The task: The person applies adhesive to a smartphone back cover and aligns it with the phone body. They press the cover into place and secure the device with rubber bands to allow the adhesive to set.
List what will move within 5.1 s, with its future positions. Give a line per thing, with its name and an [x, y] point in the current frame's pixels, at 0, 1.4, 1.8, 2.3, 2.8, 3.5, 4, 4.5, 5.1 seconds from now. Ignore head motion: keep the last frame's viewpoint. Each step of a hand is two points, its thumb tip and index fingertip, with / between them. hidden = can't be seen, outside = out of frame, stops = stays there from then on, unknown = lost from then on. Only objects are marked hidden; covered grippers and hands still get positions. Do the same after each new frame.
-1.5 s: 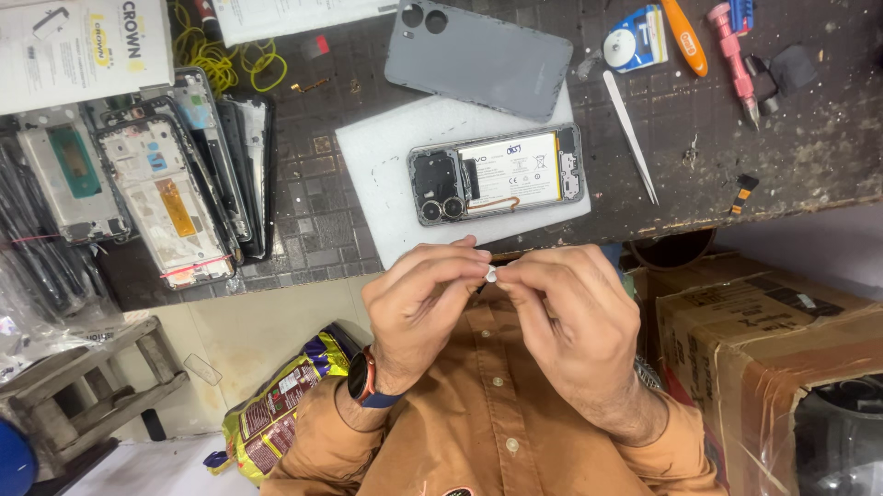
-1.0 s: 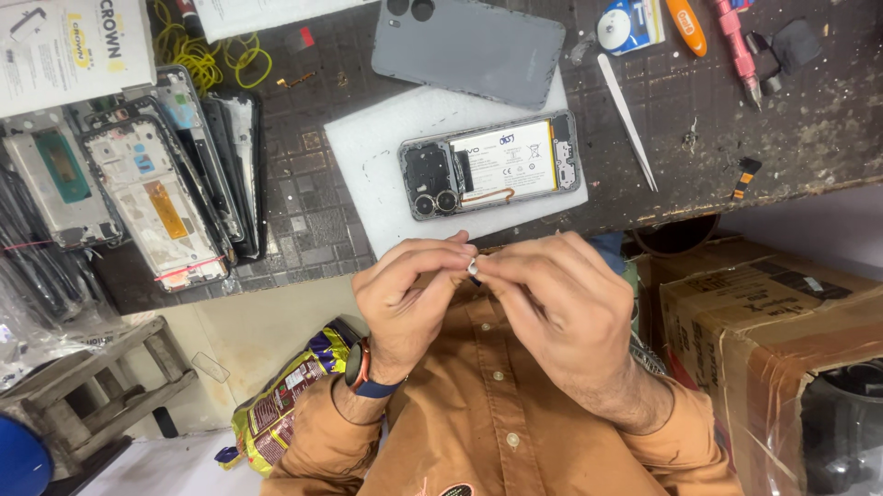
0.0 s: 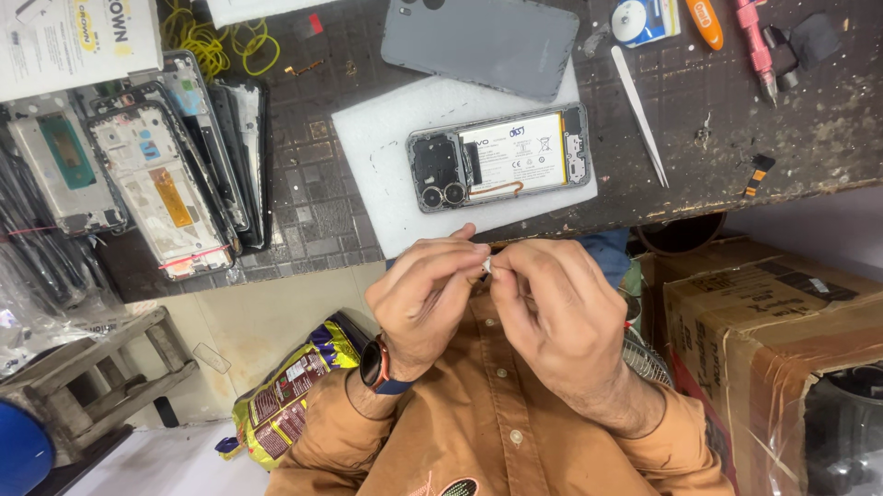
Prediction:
small white glue cap: [487, 265] [366, 198] [348, 182] [359, 190] [362, 165] outside outside outside outside
left hand: [471, 259]/[476, 251] [375, 205]/[361, 190] [353, 188]/[344, 170] [367, 190]/[343, 181] [370, 174]/[350, 158] [453, 8]/outside outside outside outside
right hand: [502, 264]/[507, 257] [618, 265]/[625, 266] [633, 231]/[635, 227] [658, 197]/[661, 193] [752, 139]/[747, 117] outside outside outside outside

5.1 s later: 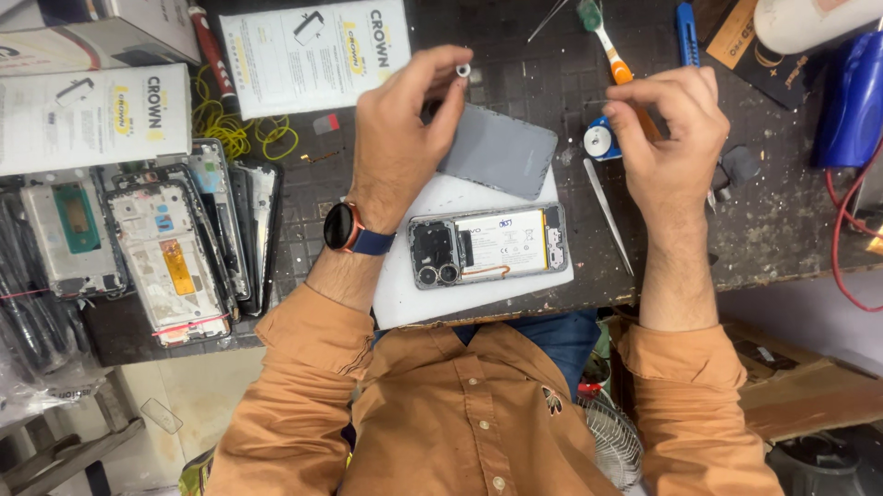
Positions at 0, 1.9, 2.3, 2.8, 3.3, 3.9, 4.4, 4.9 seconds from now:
gray phone back cover: [493, 147] [493, 147] [483, 158] [565, 147] [561, 177] [560, 164] [551, 173] [558, 174]
small white glue cap: [464, 70] [463, 106] stops
blue and white glue tube: [602, 139] [725, 113] [725, 146] [736, 168] [587, 185] [582, 180] [588, 178] [599, 173]
left hand: [463, 82]/[462, 53] [470, 124]/[420, 79] [484, 172]/[437, 108] [538, 157]/[547, 110] [552, 180]/[563, 143] [551, 172]/[565, 138] [553, 178]/[565, 147] [551, 179]/[562, 150]
right hand: [614, 107]/[620, 101] [711, 139]/[714, 116] [732, 130]/[730, 109] [765, 172]/[763, 139] [581, 174]/[591, 171] [578, 160]/[578, 162] [582, 156]/[585, 161] [598, 154]/[600, 161]

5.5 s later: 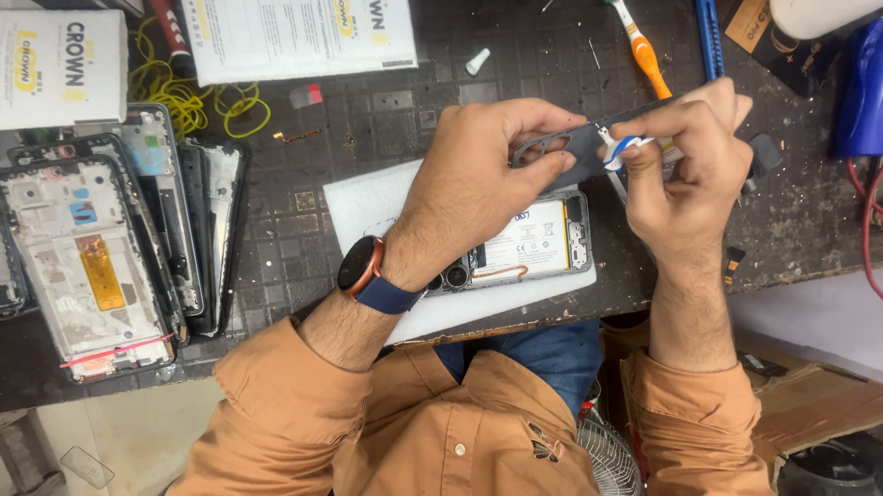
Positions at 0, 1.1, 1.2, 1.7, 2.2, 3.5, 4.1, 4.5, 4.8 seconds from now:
gray phone back cover: [590, 147] [610, 148] [612, 148] [618, 33] [538, 41] [565, 59] [561, 69] [571, 71] [580, 74]
blue and white glue tube: [626, 149] [654, 140] [665, 139] [820, 106] [630, 170] [615, 188] [618, 193] [618, 188] [625, 184]
left hand: [571, 159]/[582, 126] [568, 151]/[578, 114] [571, 148]/[582, 109] [540, 96]/[526, 34] [521, 83]/[529, 57] [537, 101]/[541, 76] [536, 100]/[539, 74] [544, 109]/[541, 78] [552, 115]/[548, 86]
right hand: [615, 126]/[623, 136] [643, 121]/[650, 127] [652, 126]/[664, 120] [785, 82]/[826, 77] [612, 158]/[597, 152] [615, 182]/[583, 178] [623, 191]/[590, 188] [619, 183]/[589, 184] [623, 175]/[597, 181]

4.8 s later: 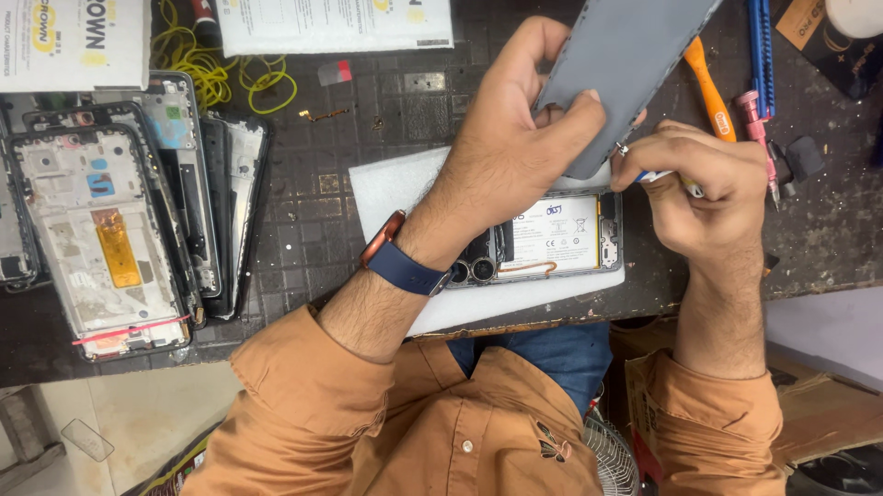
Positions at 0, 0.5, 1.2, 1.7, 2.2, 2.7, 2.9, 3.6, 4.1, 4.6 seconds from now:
gray phone back cover: [628, 55] [636, 55] [652, 65] [657, 71] [650, 89] [649, 96] [647, 102] [647, 105] [649, 110] [659, 109]
blue and white glue tube: [661, 176] [653, 182] [673, 175] [691, 168] [706, 158] [728, 150] [737, 149] [762, 135] [785, 129] [805, 116]
left hand: [594, 98]/[592, 67] [599, 103]/[596, 70] [609, 110]/[601, 79] [608, 123]/[601, 88] [600, 135]/[598, 99] [601, 140]/[598, 104] [603, 144]/[601, 107] [606, 149]/[606, 114] [608, 155]/[603, 122] [607, 156]/[606, 122]
right hand: [659, 167]/[631, 172] [657, 178]/[623, 175] [659, 147]/[636, 165] [677, 136]/[650, 151] [687, 132]/[663, 150] [699, 115]/[685, 140] [715, 113]/[694, 138] [729, 112]/[719, 129] [753, 120]/[741, 129] [770, 113]/[762, 123]

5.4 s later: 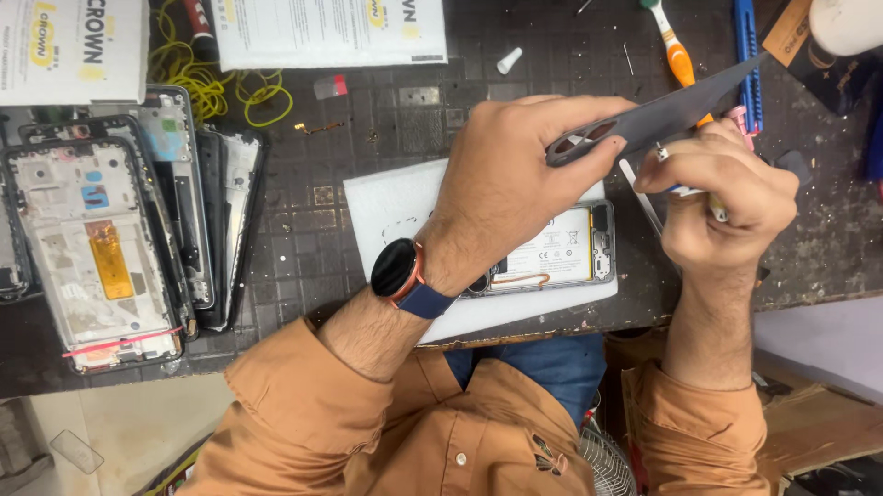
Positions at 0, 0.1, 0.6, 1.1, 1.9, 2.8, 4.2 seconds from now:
gray phone back cover: [660, 117] [660, 124] [644, 135] [646, 137] [648, 139] [647, 138] [544, 249]
blue and white glue tube: [695, 193] [691, 189] [693, 173] [706, 161] [730, 150] [750, 131] [721, 242]
left hand: [617, 139]/[628, 101] [615, 145]/[629, 111] [614, 159]/[630, 126] [612, 163]/[625, 128] [613, 162]/[626, 126] [612, 161]/[630, 124] [548, 237]/[593, 201]
right hand: [675, 159]/[658, 171] [677, 163]/[658, 164] [681, 138]/[654, 155] [685, 125]/[664, 143] [705, 117]/[688, 138] [732, 112]/[713, 123] [704, 218]/[693, 211]

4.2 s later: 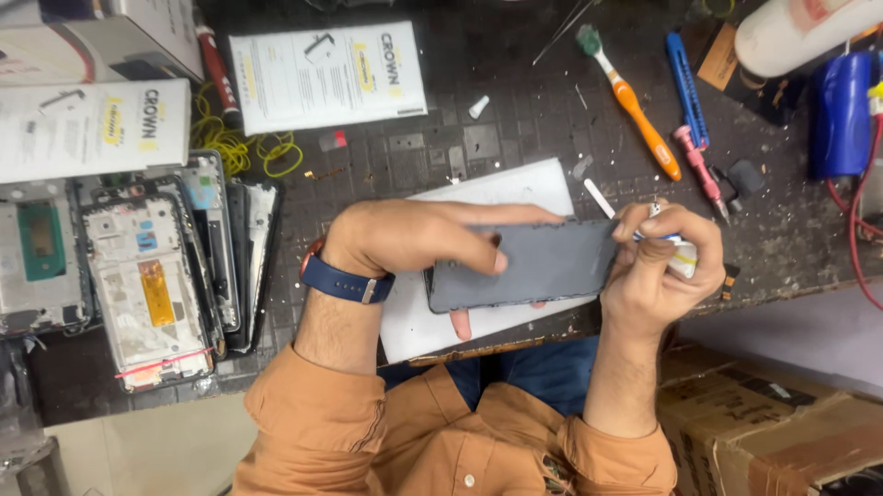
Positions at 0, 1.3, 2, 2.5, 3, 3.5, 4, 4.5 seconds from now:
gray phone back cover: [524, 265] [523, 208] [503, 161] [514, 177] [516, 181] stops
blue and white glue tube: [672, 249] [612, 275] [538, 336] stops
left hand: [522, 251]/[563, 225] [530, 153]/[546, 97] [496, 135]/[541, 78] [514, 159]/[559, 97] [517, 170]/[565, 115] [520, 172]/[563, 119] [519, 170]/[562, 116] [522, 174]/[563, 124]
right hand: [652, 230]/[647, 228] [587, 255]/[584, 244] [517, 316]/[510, 320] [515, 307]/[507, 312] stops

